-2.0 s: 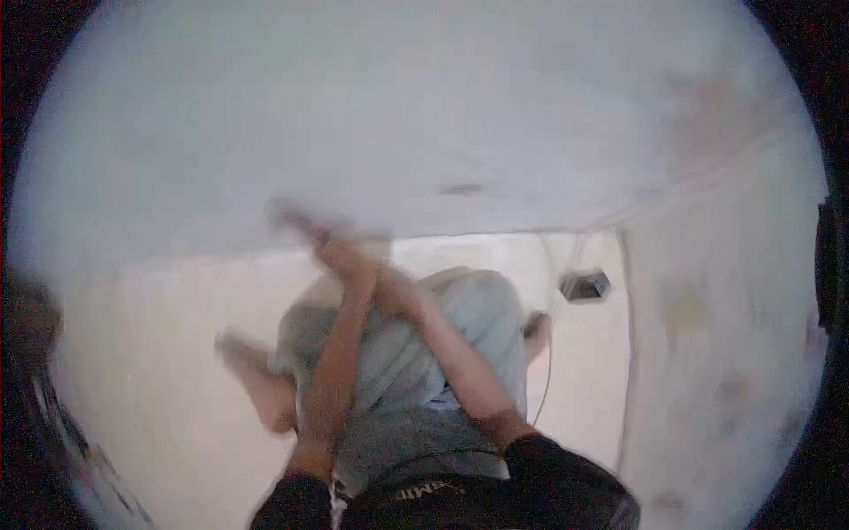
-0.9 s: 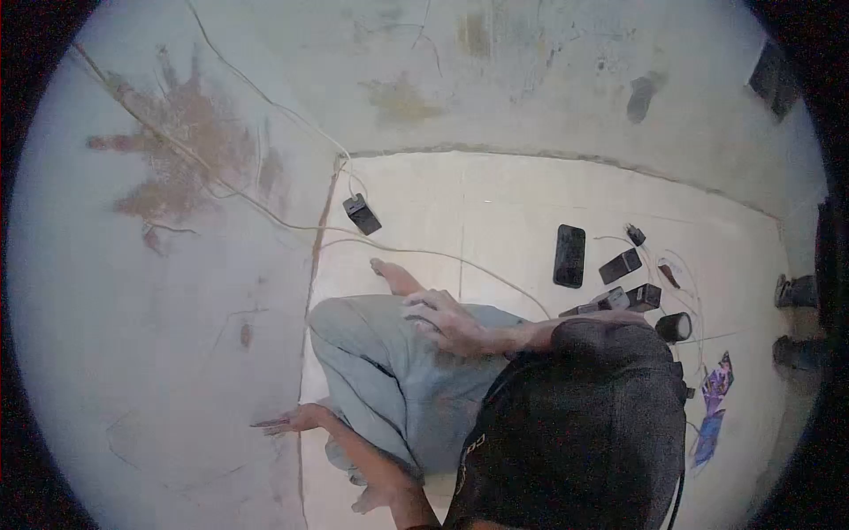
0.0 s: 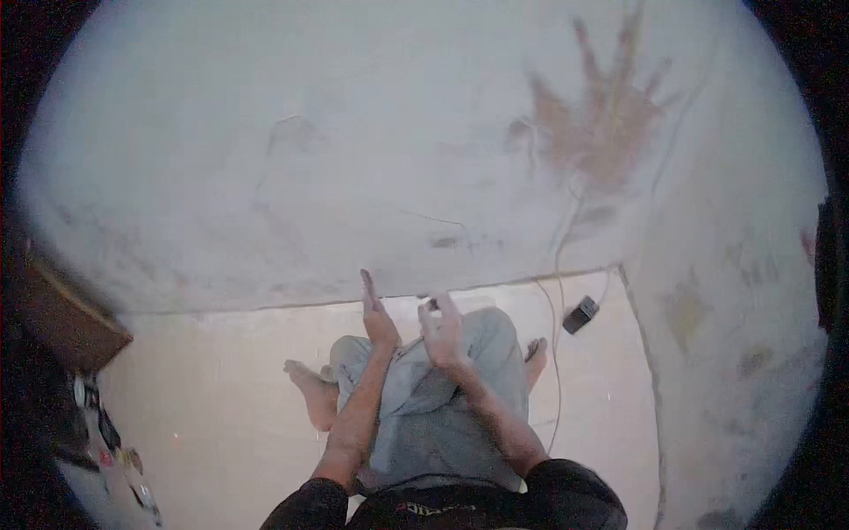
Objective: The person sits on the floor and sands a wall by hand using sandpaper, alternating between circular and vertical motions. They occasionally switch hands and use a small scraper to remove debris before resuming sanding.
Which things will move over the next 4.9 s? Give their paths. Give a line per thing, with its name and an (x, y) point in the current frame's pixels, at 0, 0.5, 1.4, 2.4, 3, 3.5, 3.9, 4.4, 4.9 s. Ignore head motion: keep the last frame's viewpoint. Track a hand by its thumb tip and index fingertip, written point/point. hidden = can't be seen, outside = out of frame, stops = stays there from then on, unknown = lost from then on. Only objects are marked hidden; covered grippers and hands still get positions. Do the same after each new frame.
reddish-brown folded sandpaper: (369, 288) (379, 300) (389, 306) stops
left hand: (379, 296)/(365, 276) (377, 300)/(376, 296) (393, 307)/(388, 302) (391, 308)/(390, 299) (391, 308)/(389, 298) (391, 308)/(389, 302) (393, 307)/(391, 302) (391, 307)/(389, 297) (393, 308)/(388, 294)
right hand: (425, 304)/(426, 291) (402, 292)/(411, 274) (397, 325)/(402, 309) stops

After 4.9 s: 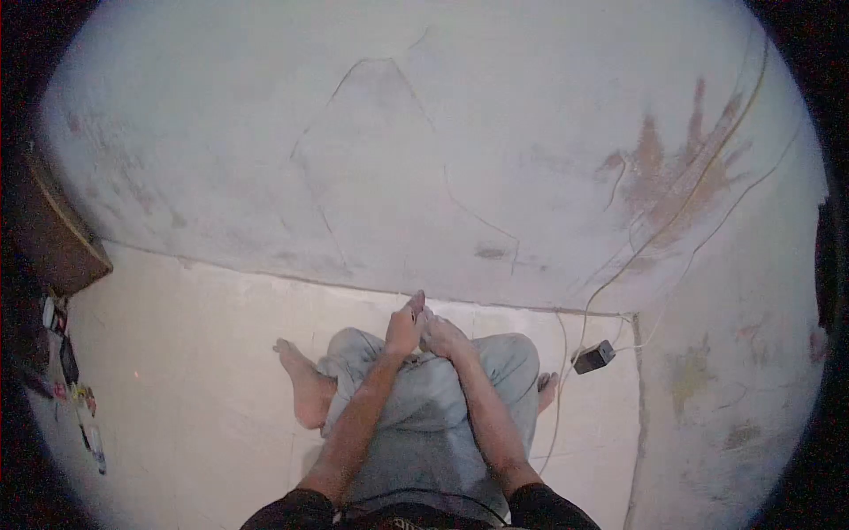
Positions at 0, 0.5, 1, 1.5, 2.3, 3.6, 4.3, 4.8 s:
reddish-brown folded sandpaper: (417, 303) (419, 307) (343, 295) (361, 257) (357, 261) (374, 251) (389, 269) (360, 396)
left hand: (422, 310)/(419, 293) (420, 312)/(419, 292) (361, 295)/(341, 280) (384, 258)/(361, 243) (381, 270)/(360, 261) (380, 286)/(371, 281) (400, 276)/(398, 280) (341, 398)/(334, 377)
right hand: (422, 329)/(427, 310) (413, 329)/(424, 317) (419, 328)/(426, 300) (411, 331)/(418, 310) (411, 338)/(416, 320) (403, 321)/(409, 304) (407, 319)/(410, 296) (380, 339)/(377, 322)

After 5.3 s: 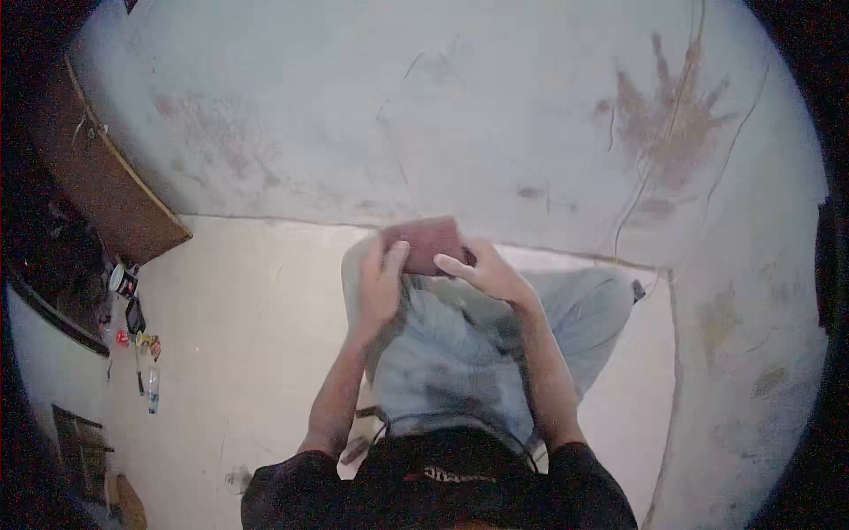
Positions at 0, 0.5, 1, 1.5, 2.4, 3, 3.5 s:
reddish-brown folded sandpaper: (423, 246) (489, 263) (485, 248) (488, 199) (499, 206) (402, 183) (502, 208)
left hand: (404, 240)/(409, 230) (476, 257)/(471, 258) (468, 255)/(460, 255) (470, 266)/(469, 261) (466, 272)/(466, 268) (462, 275)/(462, 266) (471, 274)/(472, 266)
right hand: (440, 255)/(436, 243) (493, 249)/(491, 248) (482, 245)/(485, 244) (482, 216)/(475, 206) (497, 217)/(485, 210) (397, 197)/(390, 194) (497, 223)/(486, 216)

